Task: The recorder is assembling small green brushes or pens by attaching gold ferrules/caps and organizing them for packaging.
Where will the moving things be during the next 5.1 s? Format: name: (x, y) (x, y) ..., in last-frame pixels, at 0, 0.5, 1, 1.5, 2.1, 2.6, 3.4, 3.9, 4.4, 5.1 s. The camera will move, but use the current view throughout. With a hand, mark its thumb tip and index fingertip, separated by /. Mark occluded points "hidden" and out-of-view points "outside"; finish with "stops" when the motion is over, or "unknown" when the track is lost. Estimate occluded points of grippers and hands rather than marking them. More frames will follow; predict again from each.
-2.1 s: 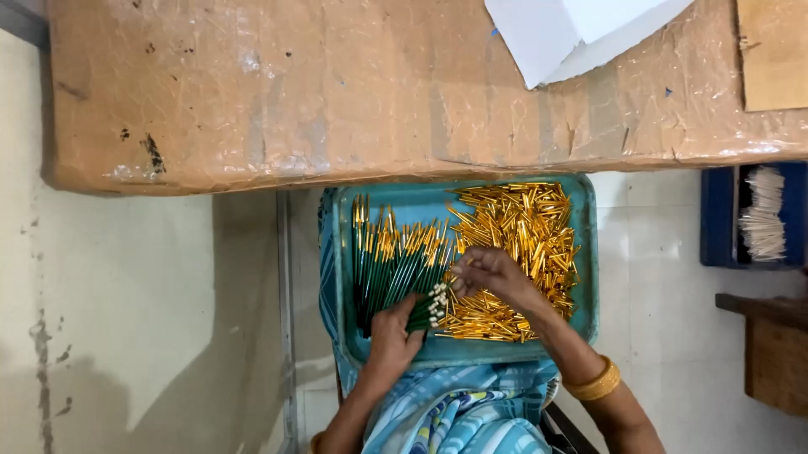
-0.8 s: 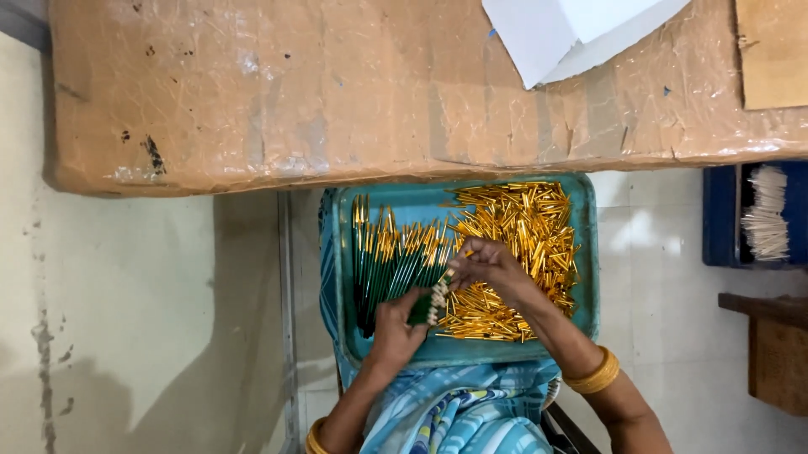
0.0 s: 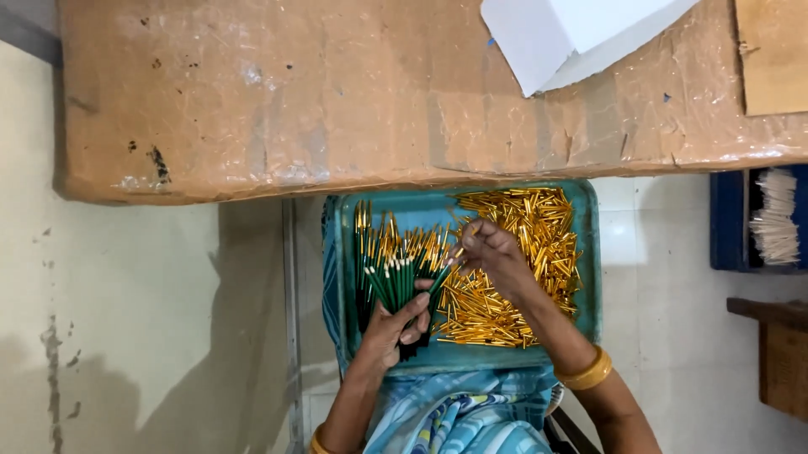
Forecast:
bundle of green brush handles: (395, 288) (405, 297) (396, 309) (402, 287) (425, 308) (391, 290) (420, 291) (382, 300) (399, 285) (428, 300)
left hand: (423, 298)/(428, 284) (436, 303)/(440, 292) (407, 313)/(400, 297) (427, 299)/(431, 284) (420, 311)/(422, 294) (402, 300)/(399, 293) (437, 294)/(439, 280) (397, 306)/(405, 301) (421, 299)/(425, 281) (426, 318)/(426, 289)
right hand: (468, 238)/(466, 243) (472, 255)/(473, 258) (461, 240)/(459, 228) (469, 239)/(464, 242) (458, 261)/(460, 272) (462, 215)/(464, 210) (465, 246)/(464, 248) (477, 233)/(458, 208) (459, 238)/(455, 237) (456, 262)/(454, 267)

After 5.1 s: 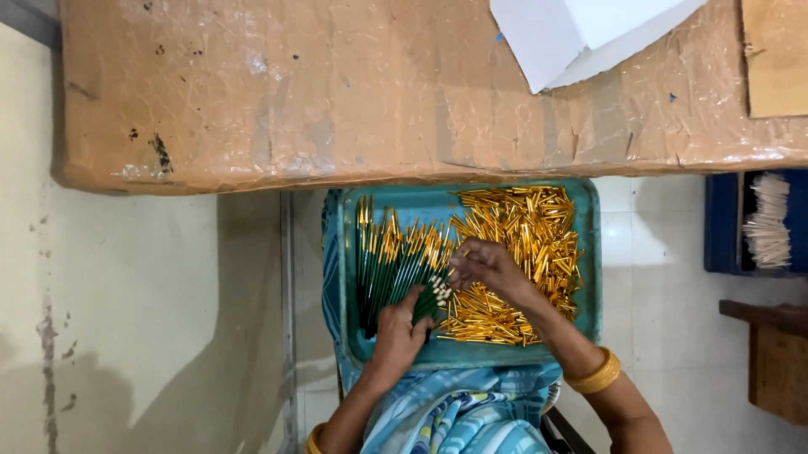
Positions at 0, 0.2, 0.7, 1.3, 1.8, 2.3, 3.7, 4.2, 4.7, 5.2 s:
bundle of green brush handles: (429, 299) (411, 304) (402, 284) (419, 292) (392, 295) (405, 285) (402, 300) (387, 291) (407, 286) (397, 298)
left hand: (427, 317)/(427, 288) (401, 315)/(401, 285) (421, 298)/(425, 280) (440, 300)/(442, 288) (405, 305)/(409, 295) (425, 298)/(431, 280) (404, 306)/(415, 291) (394, 302)/(401, 290) (429, 301)/(437, 288) (393, 311)/(389, 292)
right hand: (457, 261)/(455, 266) (467, 212)/(472, 205) (478, 210)/(481, 207) (467, 256)/(464, 261) (467, 208)/(464, 195) (470, 217)/(470, 217) (446, 261)/(438, 251) (461, 201)/(465, 196) (468, 249)/(468, 253) (460, 215)/(452, 198)

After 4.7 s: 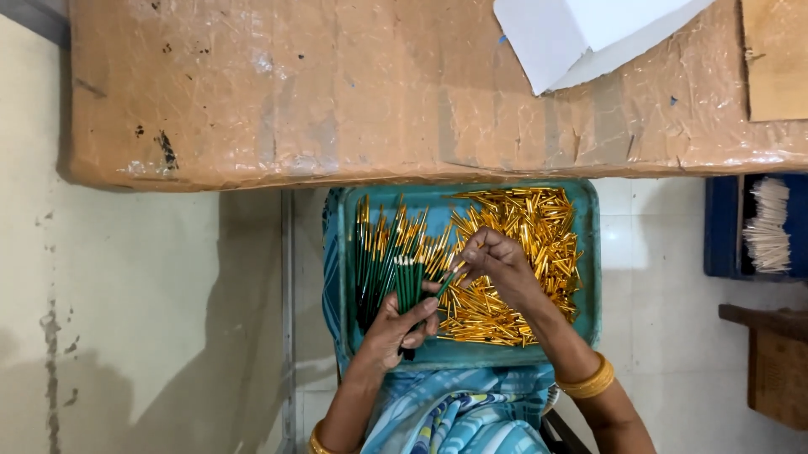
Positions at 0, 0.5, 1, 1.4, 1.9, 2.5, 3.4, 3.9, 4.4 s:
bundle of green brush handles: (409, 286) (398, 299) (404, 280) (414, 282) (392, 297) (412, 282) (397, 292) (407, 283) (412, 297)
left hand: (430, 302)/(438, 289) (394, 311)/(390, 293) (426, 295)/(430, 276) (439, 296)/(444, 284) (401, 303)/(404, 293) (429, 295)/(435, 277) (406, 307)/(412, 297) (428, 298)/(438, 285) (412, 301)/(409, 284)
right hand: (469, 251)/(469, 255) (462, 216)/(454, 200) (471, 224)/(468, 221) (471, 247)/(470, 252) (465, 221)/(461, 209) (490, 216)/(491, 211) (461, 217)/(458, 205) (469, 245)/(467, 250) (456, 243)/(452, 242)

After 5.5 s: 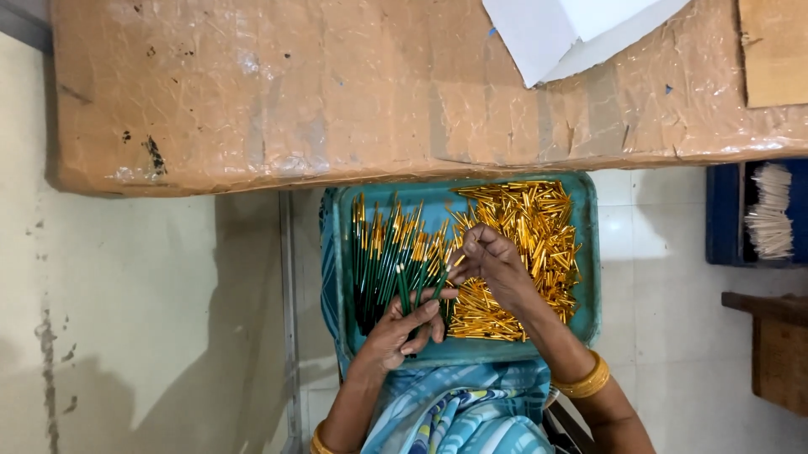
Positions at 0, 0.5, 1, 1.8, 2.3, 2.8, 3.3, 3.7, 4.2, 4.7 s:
bundle of green brush handles: (410, 291) (420, 302) (395, 286) (415, 284) (417, 286) (396, 288) (414, 286) (422, 307) (385, 296) (432, 284)
left hand: (432, 302)/(453, 295) (433, 306)/(443, 299) (399, 302)/(408, 294) (435, 299)/(441, 289) (438, 303)/(447, 295) (399, 306)/(405, 295) (430, 302)/(441, 288) (437, 305)/(440, 296) (394, 308)/(394, 288) (418, 298)/(430, 288)
right hand: (471, 241)/(466, 248) (456, 264)/(456, 269) (475, 213)/(459, 198) (480, 243)/(477, 250) (474, 269)/(477, 270) (473, 215)/(470, 203) (474, 248)/(472, 251) (463, 259)/(461, 265) (457, 214)/(457, 204) (461, 244)/(458, 249)

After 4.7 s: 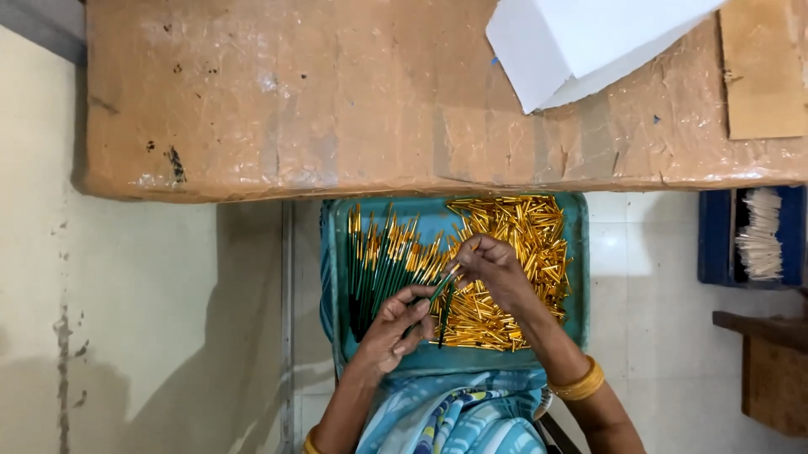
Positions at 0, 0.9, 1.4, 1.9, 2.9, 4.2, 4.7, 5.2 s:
left hand: (423, 304)/(435, 295) (526, 155)/(535, 129) unknown

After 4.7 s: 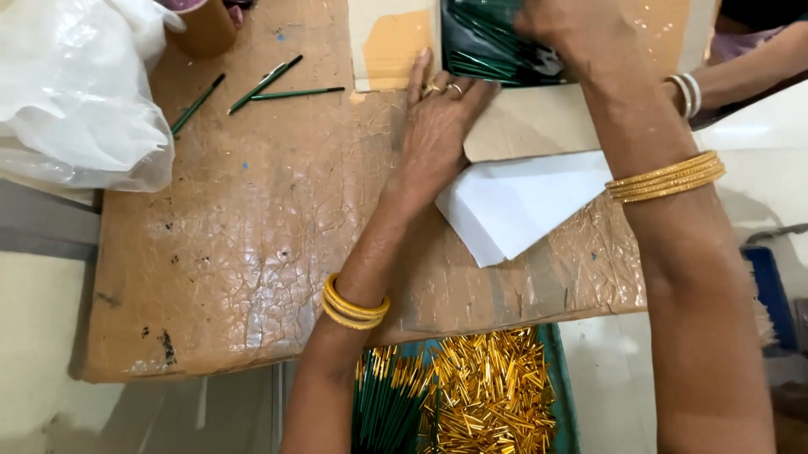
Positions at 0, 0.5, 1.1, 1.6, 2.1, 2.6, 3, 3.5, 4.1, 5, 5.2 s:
cardboard box of handles: (524, 63) (496, 62) (473, 255) (473, 255) (473, 255) hidden hidden hidden hidden hidden hidden
thick bundle of green brush handles: hidden (560, 75) (383, 283) (379, 301) (398, 306) (425, 443) outside (448, 446) (453, 441) (440, 439) (443, 440)
left hand: (478, 126)/(495, 82) (446, 64)/(473, 1) (366, 356)/(345, 292) (420, 361)/(378, 326) (431, 395)/(405, 339) outside outside/(450, 450) outside/(446, 440) outside/(451, 439) outside/(440, 433) outside/(442, 436)

